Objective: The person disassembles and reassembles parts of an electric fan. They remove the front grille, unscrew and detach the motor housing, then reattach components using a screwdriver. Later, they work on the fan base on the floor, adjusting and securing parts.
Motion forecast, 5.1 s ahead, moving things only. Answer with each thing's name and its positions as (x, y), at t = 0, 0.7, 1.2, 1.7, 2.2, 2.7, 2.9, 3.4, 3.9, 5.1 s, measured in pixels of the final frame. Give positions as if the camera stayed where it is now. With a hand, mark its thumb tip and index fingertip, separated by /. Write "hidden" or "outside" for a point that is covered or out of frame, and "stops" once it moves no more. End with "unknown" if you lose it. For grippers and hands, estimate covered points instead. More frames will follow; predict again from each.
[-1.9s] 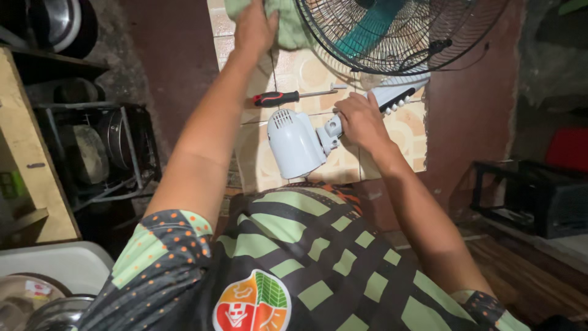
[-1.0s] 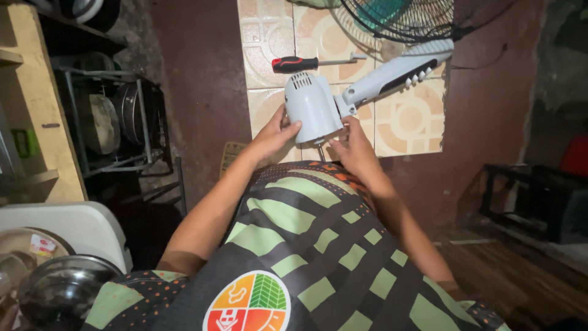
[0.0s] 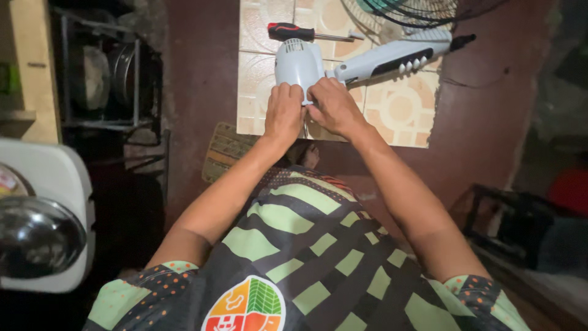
white fan motor housing with control column: (310, 69) (313, 66) (315, 65) (317, 72) (316, 74) (323, 104) (322, 105) (322, 109) (318, 115) (323, 123)
left hand: (303, 109)/(300, 96) (299, 105)/(302, 94) (303, 104)/(303, 94) (301, 108)/(282, 98) (297, 102)/(283, 99) (292, 97)/(277, 107) (287, 98)/(274, 110) (290, 106)/(275, 111) (293, 104)/(290, 92) (306, 115)/(294, 101)
right hand: (311, 109)/(312, 97) (312, 103)/(316, 94) (314, 104)/(317, 95) (345, 103)/(343, 75) (344, 80)/(335, 69) (343, 103)/(335, 91) (343, 109)/(333, 93) (338, 95)/(325, 85) (311, 94)/(307, 86) (311, 99)/(310, 96)

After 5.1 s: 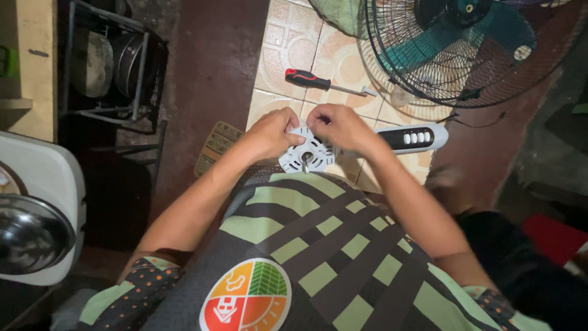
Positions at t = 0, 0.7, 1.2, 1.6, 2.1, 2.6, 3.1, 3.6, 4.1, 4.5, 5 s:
white fan motor housing with control column: (317, 152) (309, 150) (309, 152) (306, 153) (305, 153) (303, 154) (301, 155) (304, 154) (310, 153) stops
right hand: (312, 127)/(310, 124) (307, 135)/(310, 124) (307, 135)/(310, 128) (304, 136)/(305, 126) (304, 136)/(307, 127) (304, 137)/(303, 129) (303, 138)/(301, 132) (300, 136)/(303, 131) (304, 131)/(303, 129) (303, 136)/(301, 134) (305, 138)/(303, 137)

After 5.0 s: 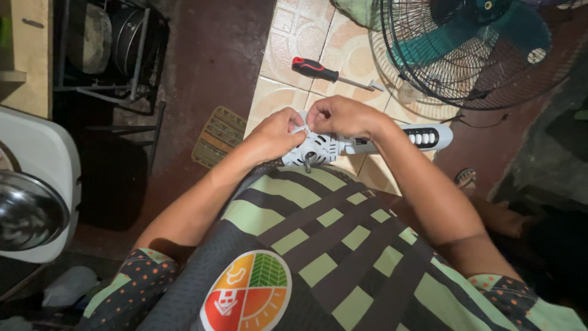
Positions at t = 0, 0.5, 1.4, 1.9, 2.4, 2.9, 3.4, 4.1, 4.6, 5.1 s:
white fan motor housing with control column: (321, 147) (322, 148) (321, 150) (317, 157) (312, 160) (311, 153) (311, 153) (317, 151) stops

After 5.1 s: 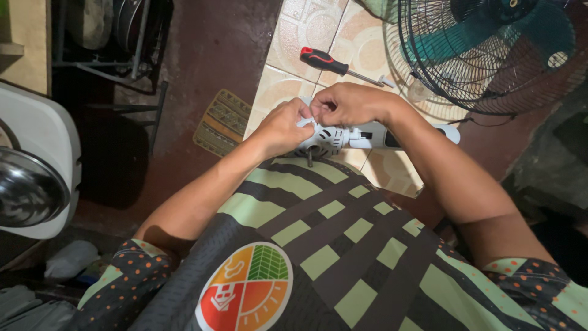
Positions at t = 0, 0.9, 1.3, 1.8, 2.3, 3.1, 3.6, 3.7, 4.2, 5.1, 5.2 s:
white fan motor housing with control column: (325, 137) (327, 136) (325, 136) (325, 138) (320, 136) (327, 127) (329, 122) (330, 122) (328, 128) (323, 124) (321, 123)
red and black screwdriver: (337, 66) (337, 66) (337, 66) (337, 66) (337, 66) (334, 66) (412, 55) (421, 89) (378, 132) (359, 146) (356, 144)
left hand: (311, 128)/(305, 114) (309, 129)/(305, 118) (310, 130)/(305, 119) (312, 128)/(306, 116) (309, 126)/(306, 114) (312, 124)/(309, 113) (312, 114)/(300, 107) (310, 112)/(298, 109) (308, 108)/(296, 111) (311, 112)/(296, 112) (310, 114)/(296, 111)
right hand: (323, 124)/(323, 123) (316, 121)/(320, 122) (319, 123)/(323, 122) (325, 124)/(321, 117) (323, 121)/(320, 113) (340, 77)/(344, 63) (379, 74)/(391, 66) (388, 93)/(397, 85) (353, 128)/(366, 117) (335, 133)/(348, 124) (334, 136)/(343, 125)

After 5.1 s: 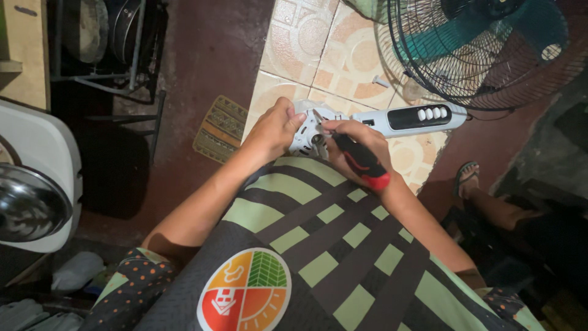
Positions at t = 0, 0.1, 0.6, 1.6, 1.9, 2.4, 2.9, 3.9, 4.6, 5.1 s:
red and black screwdriver: (349, 149) (346, 147) (376, 77) (320, 81) (326, 81) (327, 91) (327, 91) (318, 84) (370, 118) (352, 162)
left hand: (304, 115)/(290, 116) (303, 118)/(289, 115) (302, 118)/(289, 116) (310, 112)/(303, 101) (305, 109)/(303, 102) (304, 113)/(298, 102) (306, 113)/(296, 100) (304, 115)/(303, 101) stops
right hand: (327, 137)/(339, 127) (325, 139)/(334, 128) (351, 84)/(356, 80) (324, 100)/(331, 84) (328, 99)/(335, 86) (327, 119)/(319, 118) (323, 116)/(318, 112) (324, 94)/(324, 82) (345, 127)/(358, 110) (334, 158)/(334, 146)

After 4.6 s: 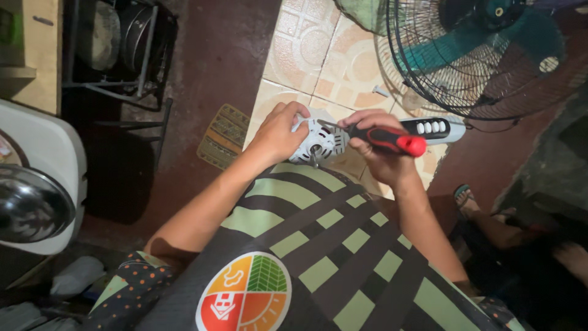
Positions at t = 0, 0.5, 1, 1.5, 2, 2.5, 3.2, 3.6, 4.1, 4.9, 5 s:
red and black screwdriver: (372, 135) (354, 178) (357, 166) (385, 154) (318, 91) (320, 103) (324, 105) stops
left hand: (306, 125)/(305, 115) (306, 126)/(307, 115) (307, 125)/(306, 115) (306, 122)/(307, 114) (300, 127)/(302, 118) (307, 129)/(303, 120) (308, 127)/(309, 114) (305, 126)/(308, 114) (314, 138)/(309, 119) (310, 142)/(307, 126) (310, 142)/(307, 126)
right hand: (348, 142)/(360, 126) (336, 173)/(336, 160) (335, 158)/(342, 150) (350, 148)/(366, 135) (322, 109)/(327, 91) (329, 108)/(332, 94) (322, 164)/(322, 156) (335, 151)/(337, 126) (340, 144)/(346, 129) (340, 149)/(340, 130) (341, 151)/(342, 132)

